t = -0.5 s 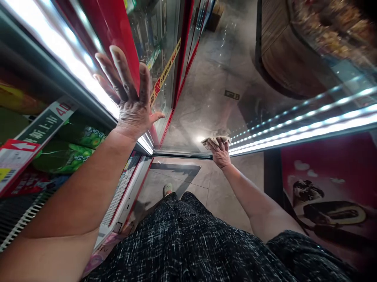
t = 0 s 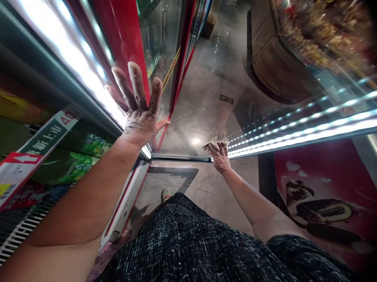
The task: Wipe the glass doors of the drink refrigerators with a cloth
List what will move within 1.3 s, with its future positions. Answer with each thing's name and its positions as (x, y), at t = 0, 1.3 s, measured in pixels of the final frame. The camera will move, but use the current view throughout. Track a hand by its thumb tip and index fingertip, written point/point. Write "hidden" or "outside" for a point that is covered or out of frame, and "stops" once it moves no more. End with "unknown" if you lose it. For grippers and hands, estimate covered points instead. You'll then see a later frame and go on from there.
left hand: (167, 121)/(147, 80) (173, 117)/(137, 86)

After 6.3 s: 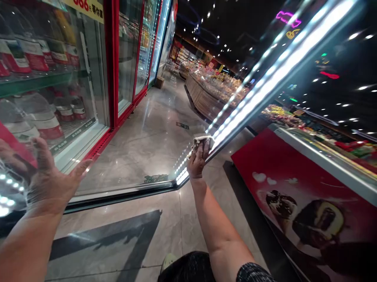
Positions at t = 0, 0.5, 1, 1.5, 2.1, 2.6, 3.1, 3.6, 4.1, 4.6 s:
beige cleaning cloth: (202, 145) (227, 126) (204, 120) (190, 128) (208, 98) (205, 78) (177, 87) (140, 86) (101, 82) (71, 63)
right hand: (195, 153)/(199, 142) (216, 133)/(221, 122) (200, 126)/(201, 112) (186, 133)/(180, 123) (187, 117)/(185, 101) (183, 101)/(181, 83) (161, 103)/(154, 85) (131, 96)/(118, 79) (98, 105)/(72, 91) (69, 96)/(26, 77)

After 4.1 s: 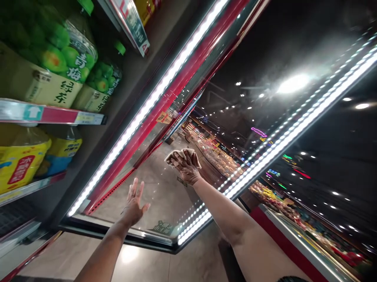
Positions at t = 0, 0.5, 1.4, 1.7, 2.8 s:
beige cleaning cloth: (183, 160) (180, 154) (159, 133) (149, 146) (190, 182)
left hand: (145, 201)/(142, 182) (148, 190)/(142, 175) (149, 186)/(146, 172) (140, 185)/(143, 173) (158, 156)/(156, 124)
right hand: (177, 166)/(171, 159) (173, 162)/(166, 155) (150, 142)/(143, 131) (147, 151)/(136, 144) (184, 185)/(180, 177)

